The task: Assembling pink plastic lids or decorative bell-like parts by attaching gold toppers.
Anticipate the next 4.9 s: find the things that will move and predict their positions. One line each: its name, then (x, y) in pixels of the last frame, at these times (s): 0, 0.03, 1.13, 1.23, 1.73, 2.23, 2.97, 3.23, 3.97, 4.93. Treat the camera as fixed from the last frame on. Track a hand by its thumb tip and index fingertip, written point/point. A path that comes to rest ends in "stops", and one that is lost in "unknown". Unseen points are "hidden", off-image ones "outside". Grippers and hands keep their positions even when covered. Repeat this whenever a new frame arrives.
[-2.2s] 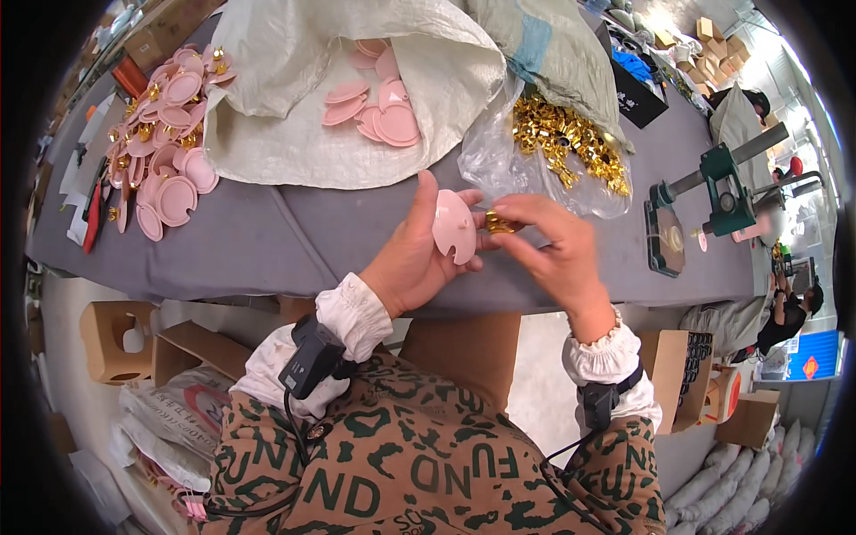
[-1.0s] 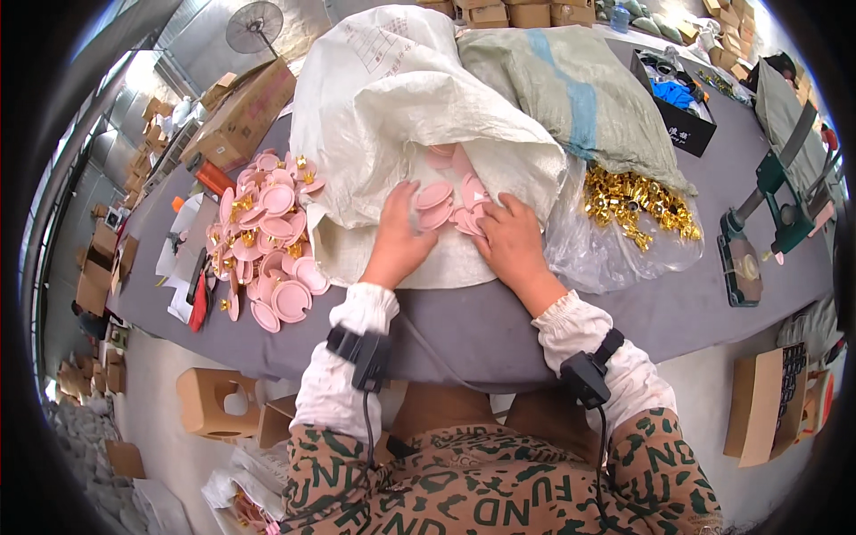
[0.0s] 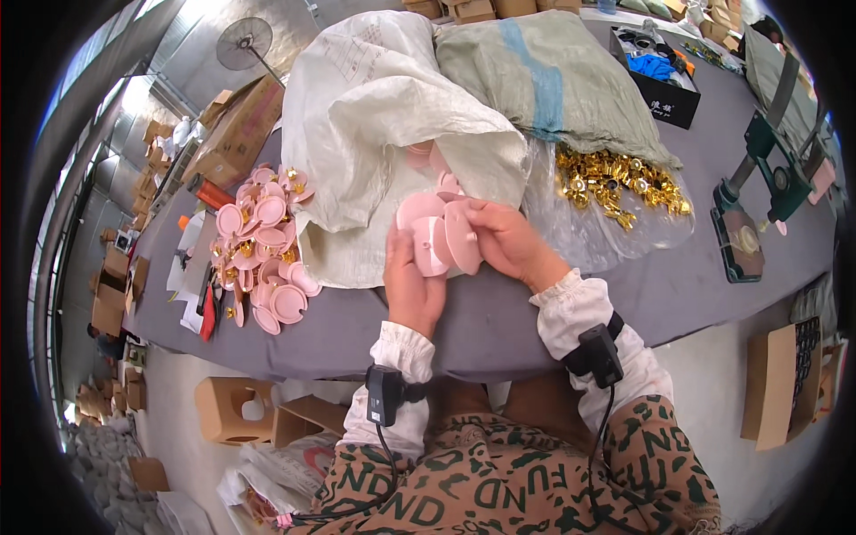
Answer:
stack of pink plastic lids: (437, 233) (439, 235) (470, 286) (470, 302) (504, 307) (515, 297) (519, 310) (522, 318) (374, 270) (231, 239)
gold crown topper: hidden hidden hidden hidden hidden (627, 219) (553, 296) (549, 308) (381, 240) hidden
left hand: (399, 229)/(409, 206) (403, 229)/(411, 206) (410, 277)/(444, 247) (421, 268)/(455, 236) (463, 284)/(497, 246) (468, 271)/(518, 252) (499, 273)/(526, 268) (501, 278)/(528, 281) (339, 246)/(369, 241) (219, 233)/(225, 221)
right hand: (470, 208)/(444, 199) (465, 213)/(439, 204) (481, 289)/(489, 255) (474, 305)/(484, 273) (513, 290)/(512, 268) (621, 229)/(626, 212) (562, 314)/(547, 302) (557, 324)/(550, 305) (523, 318)/(518, 274) (661, 244)/(659, 233)

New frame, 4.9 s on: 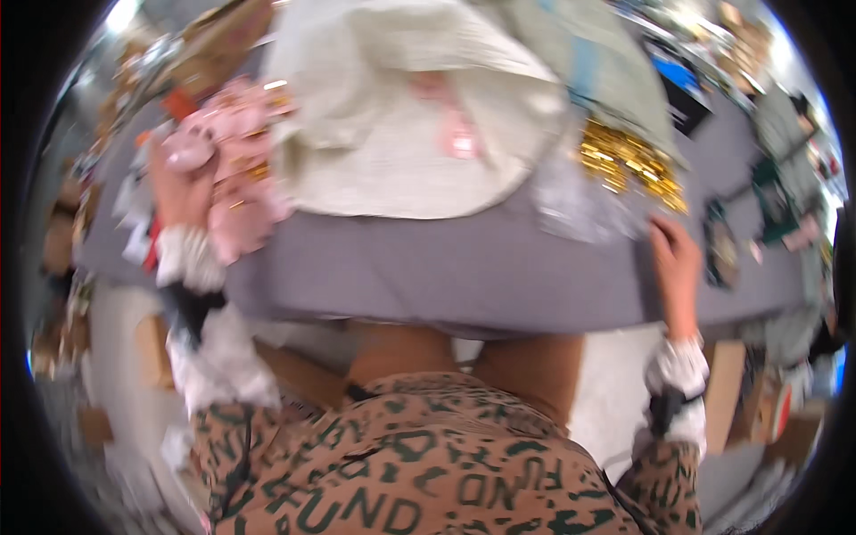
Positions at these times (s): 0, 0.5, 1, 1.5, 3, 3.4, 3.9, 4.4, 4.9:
stack of pink plastic lids: (189, 147) (497, 257) (522, 261) (513, 275) (450, 256) (484, 273) (490, 259) (491, 251) (502, 269)
gold crown topper: hidden (607, 181) (542, 252) (547, 273) hidden hidden hidden hidden hidden
gold crown topper: hidden hidden hidden hidden hidden hidden (610, 162) (511, 245) (524, 255)
left hand: (176, 142)/(185, 128) (462, 215)/(503, 214) (489, 220)/(532, 226) (489, 228)/(522, 239) (404, 221)/(452, 210) (455, 237)/(500, 232) (457, 222)/(506, 227) (466, 213)/(508, 222) (482, 228)/(514, 238)
right hand: (653, 230)/(652, 218) (604, 190)/(613, 176) (548, 269)/(551, 250) (543, 290)/(549, 283) (616, 183)/(615, 169) (602, 198)/(605, 180) (613, 174)/(618, 163) (516, 265)/(518, 250) (526, 270)/(529, 260)

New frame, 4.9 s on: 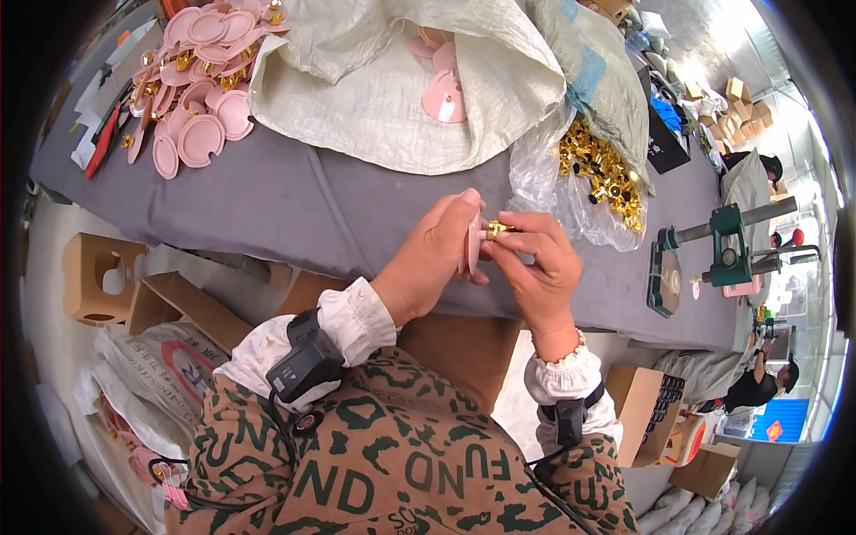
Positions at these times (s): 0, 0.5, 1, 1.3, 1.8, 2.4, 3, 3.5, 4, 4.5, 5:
stack of pink plastic lids: (471, 238) (468, 252) (385, 167) (389, 186) (395, 215) (464, 217) (479, 207) (485, 221) (485, 231) hidden hidden
gold crown topper: (496, 230) (493, 243) (411, 177) hidden hidden hidden hidden hidden hidden hidden hidden
gold crown topper: hidden hidden hidden hidden hidden (573, 195) (559, 176) (511, 218) (511, 230) (487, 228) hidden
left hand: (465, 191)/(488, 212) (469, 199)/(482, 212) (388, 142)/(382, 134) outside/(170, 26) (366, 165)/(415, 189) (442, 165)/(484, 197) (461, 157)/(498, 189) (478, 165)/(512, 201) (473, 171)/(510, 207) (474, 187)/(484, 201) outside
right hand: (493, 245)/(502, 235) (487, 258)/(499, 244) (463, 250)/(468, 218) (524, 254)/(526, 231) (577, 211)/(583, 196) (562, 206)/(574, 203) (551, 187)/(560, 186) (516, 240)/(524, 229) (514, 248)/(519, 241) (487, 239)/(495, 236) (452, 127)/(458, 103)

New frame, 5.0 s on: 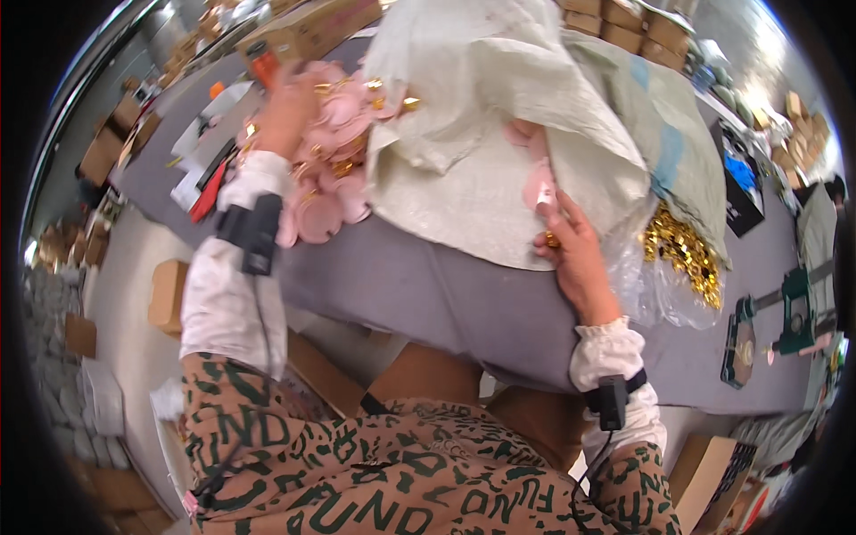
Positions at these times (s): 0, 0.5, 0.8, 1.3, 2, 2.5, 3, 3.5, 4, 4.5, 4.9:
stack of pink plastic lids: hidden (536, 168) (538, 183) (523, 208) (519, 245) (523, 279) (527, 282) (537, 281) (524, 283) (510, 284) (509, 296)
gold crown topper: (550, 241) (550, 239) (550, 239) (550, 237) (557, 221) (562, 209) stops
left hand: (322, 80)/(304, 68) (516, 130)/(523, 124) (562, 156)/(571, 143) (524, 211)/(521, 201) (516, 233)/(519, 208) (502, 258)/(514, 236) (509, 270)/(506, 243) (510, 275)/(508, 238) (500, 268)/(504, 239) (483, 260)/(505, 239) (482, 272)/(518, 250)
right hand: (551, 222)/(555, 195) (556, 228)/(592, 202) (559, 227)/(589, 204) (541, 236)/(569, 196) (543, 259)/(562, 201) (525, 310)/(545, 253) (572, 277)/(573, 255) (560, 288)/(579, 226) (496, 314)/(471, 306) (499, 300)/(516, 250) (482, 318)/(483, 254)

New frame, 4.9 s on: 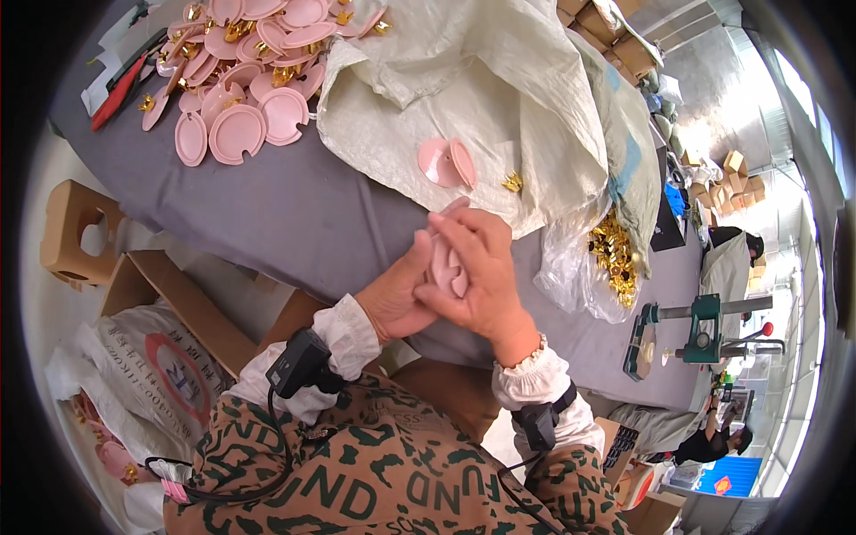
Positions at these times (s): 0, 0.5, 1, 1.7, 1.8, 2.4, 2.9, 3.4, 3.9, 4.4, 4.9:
stack of pink plastic lids: (448, 263) (423, 239) (432, 245) (417, 241) (416, 237) (431, 242) (439, 255) (452, 275) (453, 276) (410, 201) (322, 7)
pink plastic lid: (463, 162) (466, 161) (446, 255) (436, 245) hidden hidden hidden hidden hidden hidden hidden
pink plastic lid: (436, 162) (436, 162) (444, 162) (455, 240) (440, 256) (451, 254) (463, 262) (477, 284) (479, 288) (440, 224) (380, 139)
gold crown topper: (512, 182) (512, 182) (512, 182) (512, 182) (512, 182) (521, 186) (487, 263) (502, 283) (500, 292) (468, 240) (386, 126)
left hand: (439, 236)/(471, 215) (427, 235)/(433, 199) (423, 234)/(442, 204) (419, 226)/(433, 199) (414, 234)/(434, 206) (424, 237)/(445, 209) (445, 245)/(453, 222) (470, 268)/(463, 240) (479, 272)/(461, 241) (436, 210)/(419, 168) (328, 0)/outside
right hand: (423, 287)/(443, 215) (492, 165)/(493, 154) (457, 172)/(451, 146) (458, 262)/(470, 203) (433, 297)/(446, 242) (519, 194)/(519, 183) (483, 279)/(492, 268) (493, 298)/(504, 286) (489, 304)/(501, 280) (466, 274)/(482, 233) (462, 250)/(464, 231)

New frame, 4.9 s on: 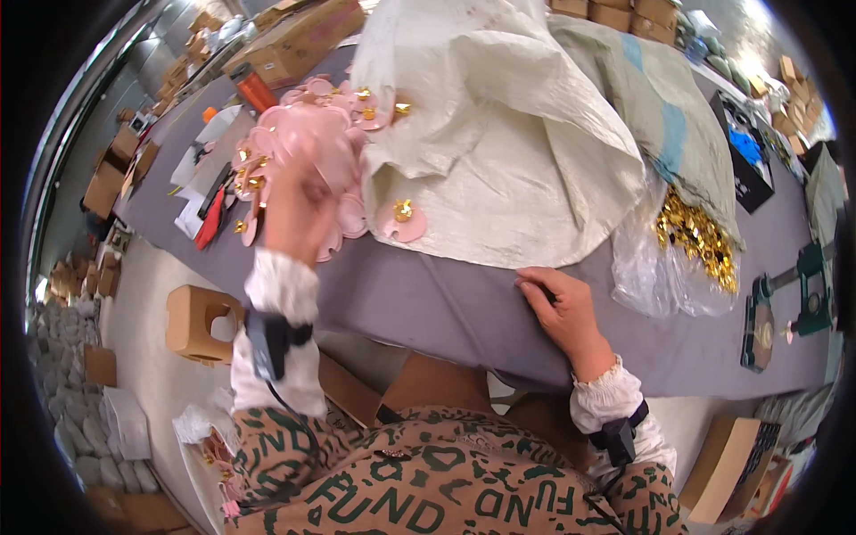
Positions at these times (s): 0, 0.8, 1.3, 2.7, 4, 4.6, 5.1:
stack of pink plastic lids: (305, 147) (344, 120) (479, 257) (549, 286) (559, 304) (566, 306) (576, 321)
gold crown topper: hidden hidden hidden hidden (698, 245) (604, 295) (621, 296)
left hand: (301, 146)/(315, 123) (371, 123)/(354, 89) (437, 236)/(469, 200) (570, 305)/(553, 247) (541, 286)/(568, 266) (566, 290)/(576, 267) (588, 332)/(591, 277)
right hand: (522, 286)/(519, 268) (516, 285)/(513, 276) (592, 274)/(591, 261) (581, 311)/(582, 289) (696, 250)/(703, 235) (617, 308)/(615, 284) (629, 308)/(634, 292)

